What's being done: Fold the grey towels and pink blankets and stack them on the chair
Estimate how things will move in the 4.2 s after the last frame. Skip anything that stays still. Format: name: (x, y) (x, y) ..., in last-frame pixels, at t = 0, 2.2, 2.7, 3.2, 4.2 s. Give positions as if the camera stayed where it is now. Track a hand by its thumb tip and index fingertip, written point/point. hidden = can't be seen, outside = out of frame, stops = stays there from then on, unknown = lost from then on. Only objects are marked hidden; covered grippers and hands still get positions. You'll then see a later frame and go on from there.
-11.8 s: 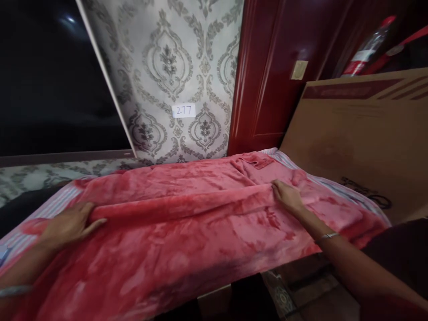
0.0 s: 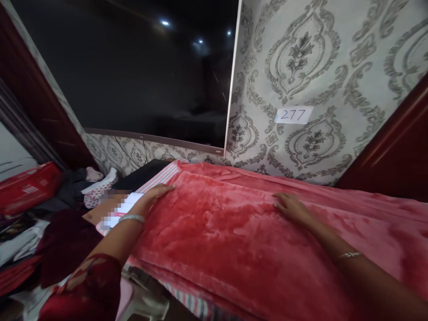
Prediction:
pink fleece blanket: (294, 250) (346, 267) (338, 262) (275, 233) (295, 224)
right hand: (275, 203)/(271, 198) (307, 298)/(283, 278) outside/(289, 309) outside/(289, 301) unknown

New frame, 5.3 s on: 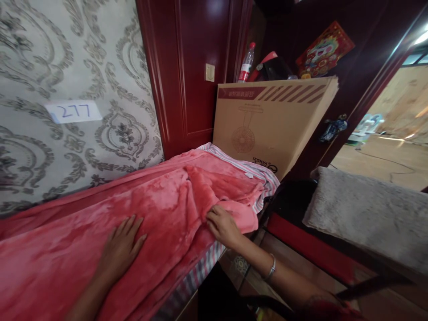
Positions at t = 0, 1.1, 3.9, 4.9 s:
pink fleece blanket: (144, 223) (142, 226) (152, 217) (154, 216)
right hand: (209, 221)/(206, 222) (212, 193)/(208, 199) (251, 177)/(254, 176) (251, 156)/(252, 159)

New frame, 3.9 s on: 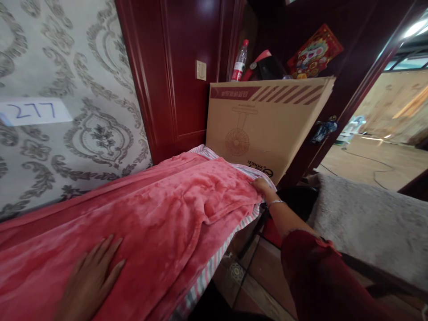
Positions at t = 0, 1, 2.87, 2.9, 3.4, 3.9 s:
right hand: (247, 182)/(249, 181) (246, 160)/(247, 163) (245, 168)/(247, 165) (245, 170)/(248, 167) (252, 181)/(253, 177) (251, 171)/(252, 170)

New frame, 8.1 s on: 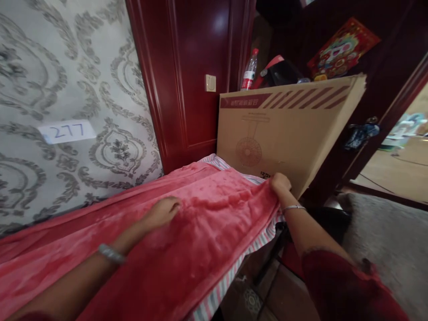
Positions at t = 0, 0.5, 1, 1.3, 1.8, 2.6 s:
pink fleece blanket: (150, 250) (192, 221) (202, 210) (202, 217) (187, 221) (159, 234)
left hand: (178, 206)/(179, 212) (225, 174)/(223, 171) (212, 154)/(213, 155) (213, 168)/(212, 168) (202, 175)/(200, 172) (234, 240)/(235, 243)
right hand: (271, 181)/(270, 180) (271, 184)/(270, 179) (276, 179)/(274, 176) (268, 186)/(266, 186) (274, 186)/(273, 184) (278, 191)/(275, 188)

